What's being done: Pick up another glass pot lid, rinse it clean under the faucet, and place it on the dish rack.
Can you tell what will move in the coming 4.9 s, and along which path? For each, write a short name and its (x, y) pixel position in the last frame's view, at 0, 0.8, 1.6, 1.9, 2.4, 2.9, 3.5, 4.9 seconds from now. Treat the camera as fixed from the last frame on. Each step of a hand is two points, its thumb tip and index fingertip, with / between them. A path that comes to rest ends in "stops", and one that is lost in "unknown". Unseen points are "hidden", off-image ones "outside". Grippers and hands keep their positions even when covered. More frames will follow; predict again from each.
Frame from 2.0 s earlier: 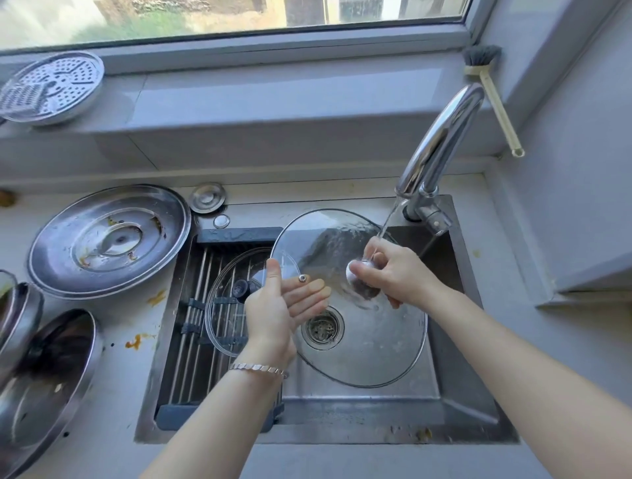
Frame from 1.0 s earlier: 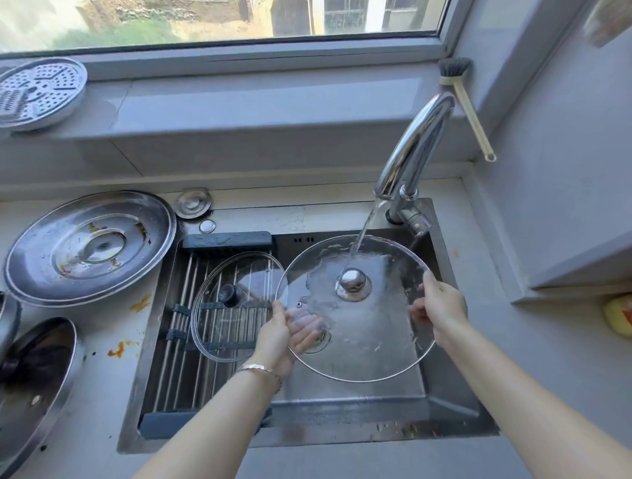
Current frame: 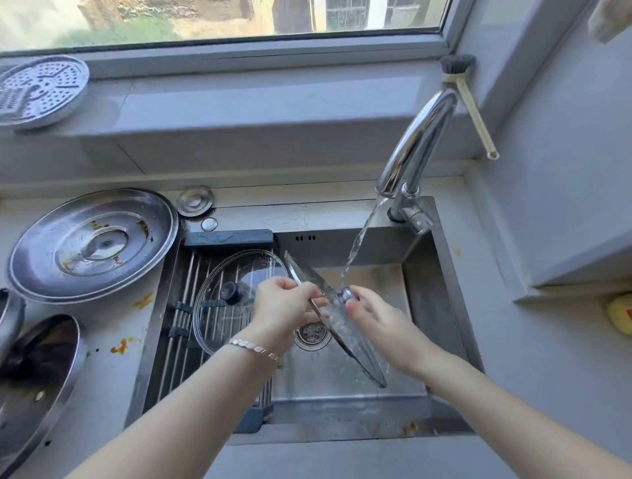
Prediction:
glass pot lid with round steel knob: (336, 316) (368, 321) (373, 298) (340, 307) (319, 298) (345, 283) (379, 337) (234, 338)
left hand: (315, 291)/(305, 285) (292, 304)/(299, 308) (302, 307)/(302, 314) (283, 280)/(279, 289) (283, 273)/(273, 281) (326, 279)/(316, 277) (287, 337)/(290, 334) (159, 370)/(165, 369)
right hand: (340, 297)/(345, 277) (433, 312)/(426, 305) (430, 261)/(426, 252) (417, 288)/(423, 279) (401, 245)/(392, 225) (354, 322)/(341, 309) (382, 290)/(373, 293) (276, 335)/(285, 344)

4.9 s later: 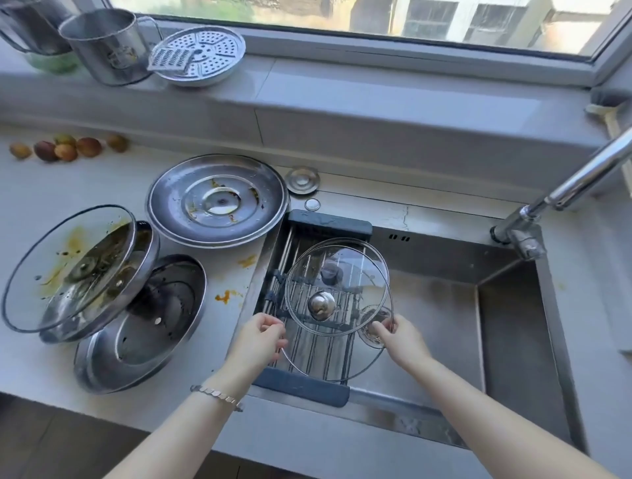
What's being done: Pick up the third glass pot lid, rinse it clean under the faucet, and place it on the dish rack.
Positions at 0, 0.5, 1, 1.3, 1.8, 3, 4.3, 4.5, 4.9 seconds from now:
glass pot lid with wire loop handle: (71, 268) (71, 268) (42, 268) (69, 267) (32, 266) (401, 304) (476, 271) (481, 271) (487, 273)
deep stainless steel pot lid with yellow stains: (103, 283) (103, 283) (103, 283) (101, 282) (78, 283) (92, 288) hidden hidden hidden
chrome faucet handle: (530, 247) (530, 247) (530, 247) (530, 247) (530, 247) (530, 247) (536, 243) (538, 244) (556, 241)
left hand: (276, 324)/(283, 325) (241, 291)/(245, 292) (36, 285)/(9, 287) (12, 303)/(29, 314) outside (314, 243)/(344, 277) (394, 230)/(416, 255) (398, 229)/(419, 255) (403, 231)/(423, 257)
right hand: (373, 321)/(380, 332) (320, 291)/(318, 293) (155, 249)/(158, 254) (120, 252)/(115, 258) (110, 261)/(120, 269) (524, 305)/(495, 308) (532, 248)/(518, 261) (528, 253)/(515, 265) (514, 243)/(536, 231)

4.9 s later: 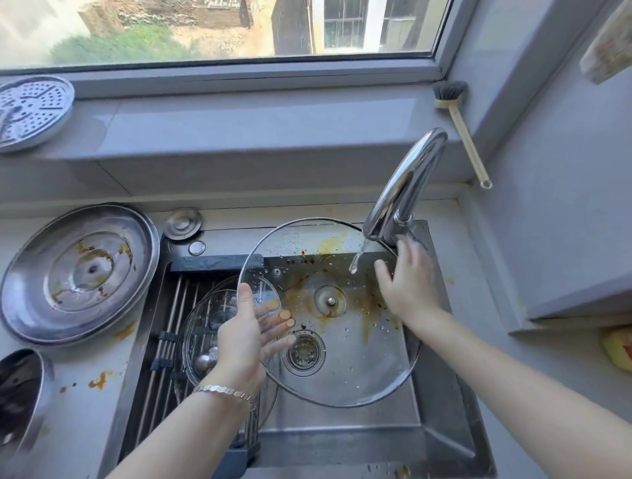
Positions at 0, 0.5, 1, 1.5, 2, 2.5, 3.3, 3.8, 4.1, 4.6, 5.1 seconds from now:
glass pot lid with wire loop handle: (331, 311) (336, 320) (350, 332) (346, 339) (323, 324) (325, 323) (326, 301) (301, 297) (306, 311) (296, 318) (349, 352)
left hand: (245, 281)/(280, 300) (247, 289)/(281, 310) (258, 298)/(294, 319) (254, 304)/(290, 326) (236, 296)/(271, 316) (241, 296)/(275, 318) (232, 280)/(273, 297) (213, 279)/(249, 298) (221, 286)/(255, 307) (218, 292)/(250, 313) (332, 327)/(341, 360)
right hand: (379, 258)/(403, 238) (303, 347)/(312, 289) (300, 304)/(317, 256) (286, 291)/(303, 249) (342, 289)/(362, 254) (346, 293)/(373, 261) (267, 328)/(266, 278) (337, 357)/(333, 304) (328, 393)/(321, 333) (381, 371)/(366, 326) (392, 394)/(385, 389)

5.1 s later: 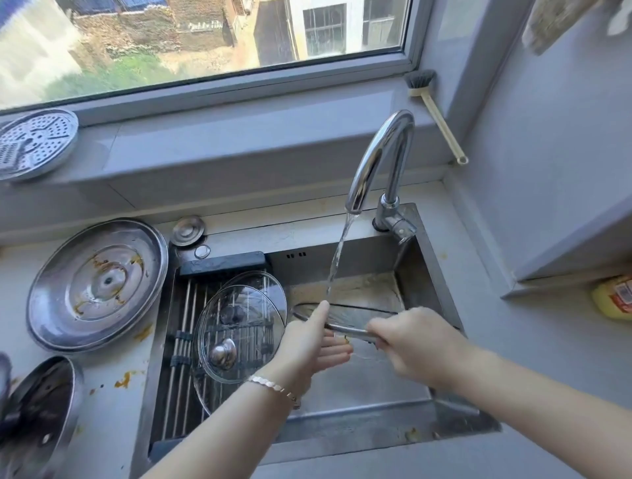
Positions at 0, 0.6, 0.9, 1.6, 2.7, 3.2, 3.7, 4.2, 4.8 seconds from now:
glass pot lid with wire loop handle: (348, 321) (347, 314) (338, 305) (333, 306) (320, 290) (307, 281) (291, 290) (306, 288) (334, 317)
left hand: (330, 300)/(341, 331) (334, 298)/(346, 306) (300, 272)/(324, 292) (290, 269)/(317, 293) (257, 257)/(289, 270) (234, 262)/(270, 272) (217, 282)/(255, 288) (233, 277)/(271, 284) (264, 285)/(292, 306)
right hand: (389, 353)/(382, 348) (354, 277)/(333, 259) (304, 264)/(318, 233) (314, 249)/(334, 223) (276, 296)/(279, 253) (279, 316)/(274, 278) (344, 306)/(355, 275) (329, 289)/(358, 271) (313, 239)/(311, 215)

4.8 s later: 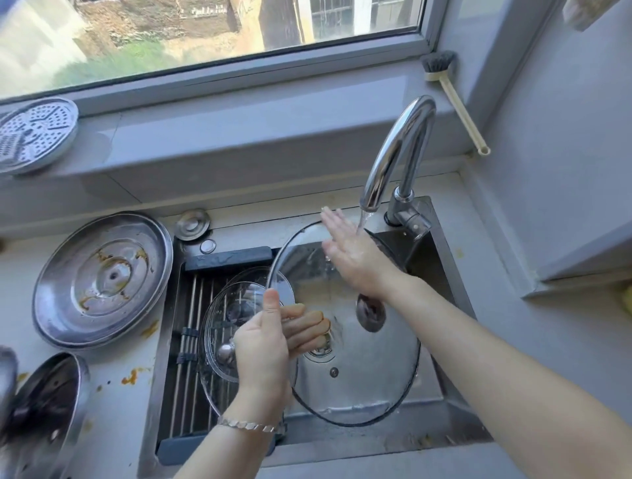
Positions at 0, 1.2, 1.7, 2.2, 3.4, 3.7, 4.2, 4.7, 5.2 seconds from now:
glass pot lid with wire loop handle: (346, 321) (378, 314) (355, 328) (350, 298) (345, 291) (381, 307) (341, 318) (336, 311) (337, 286)
left hand: (272, 287)/(301, 308) (308, 325)/(318, 337) (303, 296)/(299, 305) (363, 295)/(354, 297) (263, 296)/(282, 299) (310, 326)/(322, 334) (300, 290)/(295, 301) (302, 293)/(297, 291) (335, 271)/(329, 284)
right hand: (323, 237)/(321, 210) (442, 260)/(436, 273) (406, 310)/(396, 320) (376, 325)/(362, 294) (420, 290)/(415, 284) (442, 276)/(447, 271) (414, 267)/(422, 255) (387, 241)/(400, 222) (351, 314)/(352, 315)

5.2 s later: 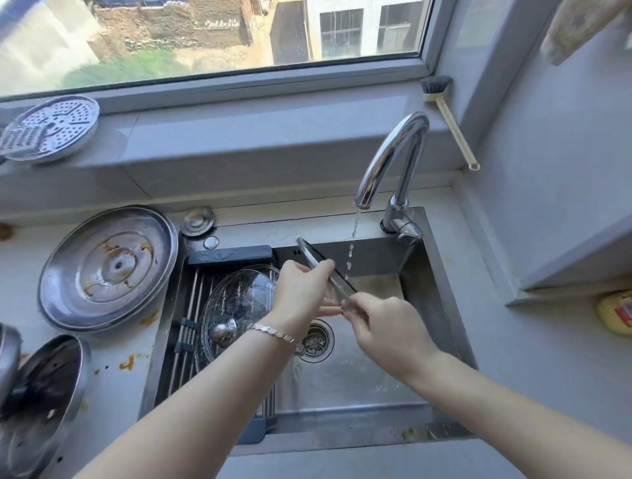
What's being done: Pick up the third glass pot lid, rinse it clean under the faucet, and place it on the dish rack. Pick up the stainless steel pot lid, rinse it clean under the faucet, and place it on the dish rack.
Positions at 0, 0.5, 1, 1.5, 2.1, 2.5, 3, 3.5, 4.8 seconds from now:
glass pot lid with round steel knob: (235, 336) (235, 336) (235, 336) (235, 336) (235, 336) (233, 338) (242, 349) (240, 348) (180, 374)
glass pot lid with wire loop handle: (334, 278) (374, 321) (373, 318) (310, 312) (229, 293) (239, 281) (216, 309) (233, 313) (183, 337)
deep stainless steel pot lid with yellow stains: (7, 360) (7, 360) (7, 360) (7, 360) (7, 360) (7, 360) (7, 360) (7, 360) outside
left hand: (332, 265)/(326, 276) (339, 323)/(329, 323) (337, 322)/(328, 328) (304, 324)/(268, 326) (208, 316)/(198, 291) (224, 337)/(220, 323) (184, 361)/(191, 347) (184, 363)/(188, 348) outside
right hand: (345, 305)/(346, 307) (395, 284)/(390, 285) (393, 279)/(388, 285) (312, 279)/(304, 277) (258, 248)/(252, 249) (271, 232)/(265, 239) (252, 267)/(248, 274) (272, 297)/(271, 299) (128, 341)/(134, 338)

